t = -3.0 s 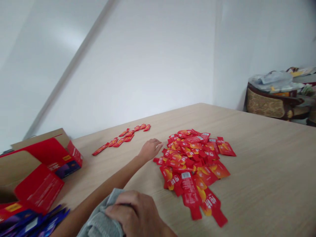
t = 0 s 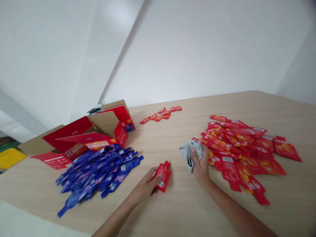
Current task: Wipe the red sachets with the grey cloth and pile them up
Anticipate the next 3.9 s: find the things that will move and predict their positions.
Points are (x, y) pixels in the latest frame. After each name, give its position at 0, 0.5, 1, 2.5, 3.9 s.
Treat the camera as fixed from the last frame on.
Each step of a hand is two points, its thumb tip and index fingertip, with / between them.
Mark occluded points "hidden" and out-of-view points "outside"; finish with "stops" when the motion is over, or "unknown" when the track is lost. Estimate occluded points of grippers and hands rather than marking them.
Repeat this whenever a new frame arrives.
grey cloth: (191, 153) (186, 155) (171, 176) (163, 188) (167, 167)
red sachet: (163, 176) (165, 195) (165, 194) (163, 201) (161, 193)
left hand: (162, 172)/(163, 170) (163, 215)/(163, 192) outside/(171, 217) outside/(170, 220) (164, 229)/(164, 207)
right hand: (194, 150)/(196, 144) (188, 152)/(190, 146) (171, 177)/(168, 168) (164, 187)/(162, 180) (168, 165)/(165, 158)

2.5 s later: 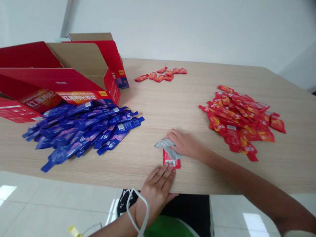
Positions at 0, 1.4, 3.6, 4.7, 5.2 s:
grey cloth: (168, 147) (176, 130) (207, 128) hidden hidden
red sachet: (171, 159) (172, 153) (228, 108) hidden hidden
left hand: (179, 195)/(176, 172) (175, 180)/(173, 164) (227, 116)/(230, 113) (174, 85)/(172, 80) (173, 78)/(169, 75)
right hand: (169, 147)/(166, 141) (177, 128)/(175, 121) (208, 148)/(209, 136) unknown

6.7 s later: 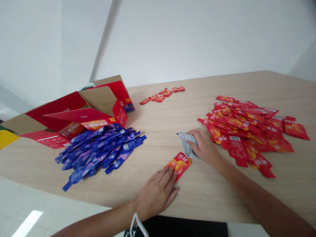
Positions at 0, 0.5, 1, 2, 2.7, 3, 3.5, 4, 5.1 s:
grey cloth: (188, 144) (184, 149) (173, 170) (173, 152) (174, 172) (175, 146) (172, 144) (173, 141) (173, 137)
red sachet: (179, 165) (176, 160) (173, 158) (176, 165) (175, 159) stops
left hand: (178, 193)/(178, 175) (186, 190)/(182, 173) (195, 219)/(182, 182) (191, 211)/(184, 182) (191, 220)/(184, 184) stops
right hand: (189, 140)/(187, 135) (185, 147)/(182, 141) (176, 168)/(170, 161) (173, 151)/(168, 144) (174, 167)/(170, 160) (175, 146)/(173, 141) (172, 144)/(170, 139) (174, 142)/(172, 137) (176, 138)/(173, 133)

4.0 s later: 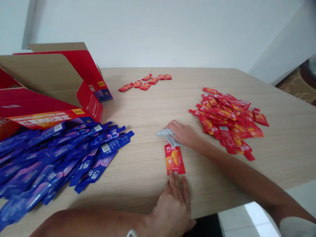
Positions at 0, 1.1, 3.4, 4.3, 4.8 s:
grey cloth: (169, 136) (168, 132) hidden (193, 142) (186, 138)
red sachet: (174, 159) (174, 159) (233, 110) hidden hidden
left hand: (195, 218)/(184, 179) (196, 217)/(184, 180) (231, 114)/(233, 113) (167, 106)/(165, 100) (151, 88)/(148, 84)

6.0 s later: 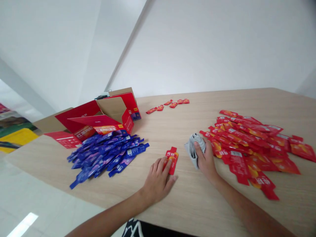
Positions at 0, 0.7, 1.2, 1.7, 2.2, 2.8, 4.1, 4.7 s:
grey cloth: (195, 149) (188, 151) (172, 153) (169, 156) (169, 159) (171, 148) (165, 176) (167, 174)
red sachet: (171, 161) (171, 165) (169, 168) (170, 169) (169, 170) (170, 166) (172, 163) (171, 162)
left hand: (175, 177)/(173, 160) (176, 191)/(175, 175) (174, 195)/(173, 183) (181, 215)/(174, 184) (181, 229)/(174, 183) (181, 226)/(173, 183) (180, 228)/(171, 189) (181, 227)/(171, 188)
right hand: (197, 143)/(197, 139) (188, 147)/(187, 142) (174, 151)/(170, 148) (170, 153)/(167, 151) (170, 157)/(168, 153) (172, 149)/(171, 145) (168, 171)/(163, 167) (169, 172)/(165, 166)

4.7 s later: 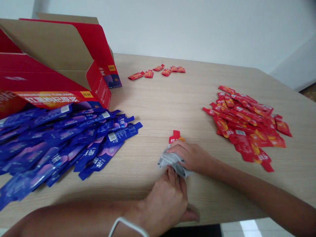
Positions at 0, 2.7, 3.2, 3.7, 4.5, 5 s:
grey cloth: (173, 163) hidden hidden hidden (170, 154) (173, 151)
red sachet: (176, 147) (266, 86) (260, 101) hidden hidden hidden
left hand: (197, 220)/(178, 177) (260, 88)/(261, 85) (255, 109)/(259, 104) (220, 93)/(219, 87) (157, 83)/(152, 77) (143, 76)/(138, 72)

